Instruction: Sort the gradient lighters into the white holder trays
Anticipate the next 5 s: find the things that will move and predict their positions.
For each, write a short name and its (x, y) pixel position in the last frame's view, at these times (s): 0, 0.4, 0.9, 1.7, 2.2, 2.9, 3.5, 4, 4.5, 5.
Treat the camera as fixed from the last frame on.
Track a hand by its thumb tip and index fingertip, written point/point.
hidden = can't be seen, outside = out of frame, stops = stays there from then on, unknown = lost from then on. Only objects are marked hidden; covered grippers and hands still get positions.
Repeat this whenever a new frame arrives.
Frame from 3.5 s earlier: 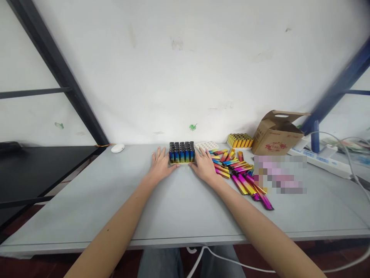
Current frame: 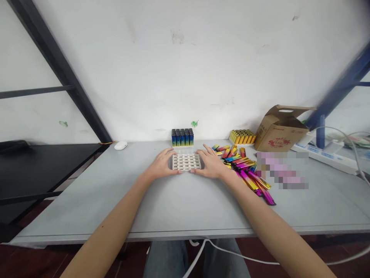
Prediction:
white holder tray: (186, 161) (187, 163) (187, 163) (186, 166) (179, 161) (188, 163) (190, 164) (189, 164) (199, 170) (199, 170)
red-gold gradient lighter: hidden hidden hidden (205, 162) (200, 161) (208, 150) (206, 154) (209, 154) (205, 152) (190, 155)
left hand: (181, 173)/(177, 156) (182, 174)/(178, 158) (182, 172)/(178, 157) (181, 175)/(178, 158) (175, 171)/(170, 157) (183, 173)/(179, 159) (185, 173)/(181, 159) (183, 175)/(178, 156) (192, 183)/(189, 164) (193, 182)/(188, 156)
right hand: (191, 171)/(195, 155) (191, 170)/(195, 157) (194, 162)/(196, 153) (210, 162)/(201, 155) (202, 161)/(197, 157) (201, 152)/(197, 149) (204, 145)/(208, 156) (207, 145)/(209, 155) (199, 148)/(197, 150) (191, 154)/(190, 152)

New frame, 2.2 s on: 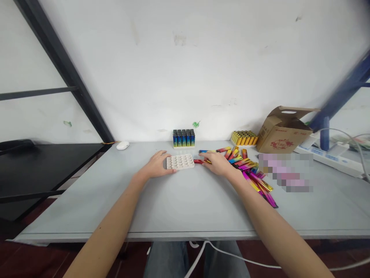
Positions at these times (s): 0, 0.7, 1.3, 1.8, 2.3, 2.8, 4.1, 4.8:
white holder tray: (180, 161) (189, 164) (191, 165) (191, 165) (200, 171) (200, 171) (192, 168) (196, 169)
red-gold gradient lighter: (202, 162) (210, 151) (207, 155) (210, 155) (206, 154) (192, 156) (187, 157) (187, 157)
left hand: (176, 172)/(172, 158) (184, 173)/(180, 160) (186, 174)/(182, 160) (184, 176)/(179, 157) (194, 184)/(190, 165) (194, 183)/(189, 157) (183, 178)/(181, 160) (189, 178)/(186, 160)
right hand: (204, 162)/(199, 158) (203, 153)/(199, 150) (205, 147)/(209, 157) (208, 147)/(211, 157) (200, 149)/(198, 151) (192, 155)/(191, 153) (205, 157)/(203, 156) (206, 141)/(206, 155)

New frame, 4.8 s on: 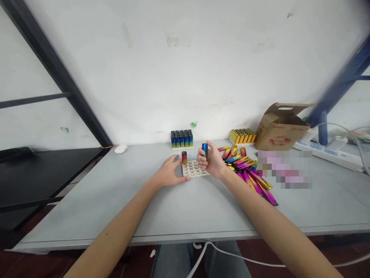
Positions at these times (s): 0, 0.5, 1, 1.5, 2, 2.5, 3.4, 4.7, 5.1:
blue-gold gradient lighter: (205, 151) (203, 155) (204, 155) (201, 153) (191, 159) stops
red-gold gradient lighter: (222, 149) (222, 149) (222, 149) (222, 149) (222, 149) (222, 149) (210, 153) (206, 152) (206, 154)
right hand: (204, 141)/(205, 155) (202, 147)/(204, 157) (204, 146)/(204, 157) (198, 147)/(196, 151) (193, 157)/(189, 158) (192, 160)/(192, 163) (215, 155)/(207, 152) (205, 144)/(206, 155) (204, 146)/(206, 157)

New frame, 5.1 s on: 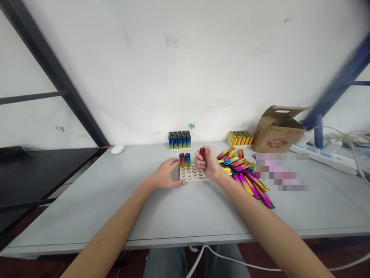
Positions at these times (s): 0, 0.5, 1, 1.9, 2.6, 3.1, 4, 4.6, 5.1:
red-gold gradient lighter: (202, 155) (200, 152) (192, 158) stops
blue-gold gradient lighter: hidden hidden hidden (210, 161) (208, 151) (203, 155) (203, 155) (198, 155) (196, 158)
right hand: (201, 148)/(203, 158) (197, 148)/(196, 151) (192, 157)/(190, 159) (211, 163)/(209, 162) (206, 142)/(206, 152) (201, 148)/(203, 157) (201, 146)/(200, 156) (194, 153)/(193, 151) (192, 160)/(190, 157)

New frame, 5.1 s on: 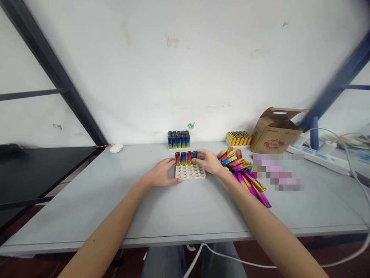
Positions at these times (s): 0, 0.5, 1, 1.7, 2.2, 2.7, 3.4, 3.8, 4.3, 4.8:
red-gold gradient lighter: hidden (218, 153) (207, 150) (208, 152) (209, 150) (209, 148) (202, 157) stops
right hand: (191, 160)/(189, 157) (216, 162)/(211, 158) (204, 151)/(202, 150) (207, 142)/(206, 151) (207, 141)/(205, 151) (202, 144)/(199, 144) (197, 160)/(196, 159) (215, 157)/(206, 150) (217, 161)/(214, 155) (209, 148)/(216, 154)

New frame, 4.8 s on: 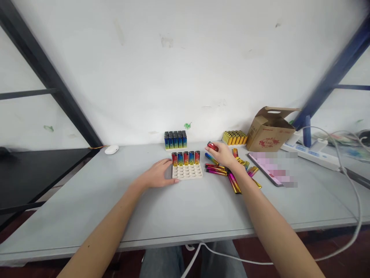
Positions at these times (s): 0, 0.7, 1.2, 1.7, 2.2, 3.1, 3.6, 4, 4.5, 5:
red-gold gradient lighter: (214, 148) (207, 146) (210, 149) (212, 149) (208, 151) (178, 161) (178, 163) (172, 161) stops
blue-gold gradient lighter: (210, 158) (210, 158) (210, 158) (210, 158) (210, 158) (210, 158) (210, 158) (206, 160) (207, 147) (201, 155)
right hand: (206, 148)/(213, 154) (200, 142)/(200, 147) (210, 140)/(212, 149) (211, 141)/(213, 151) (208, 142)/(209, 153) (182, 163)/(178, 159) (179, 162)/(175, 157) (207, 156)/(205, 156) (202, 147)/(202, 146) (198, 146)/(200, 157)

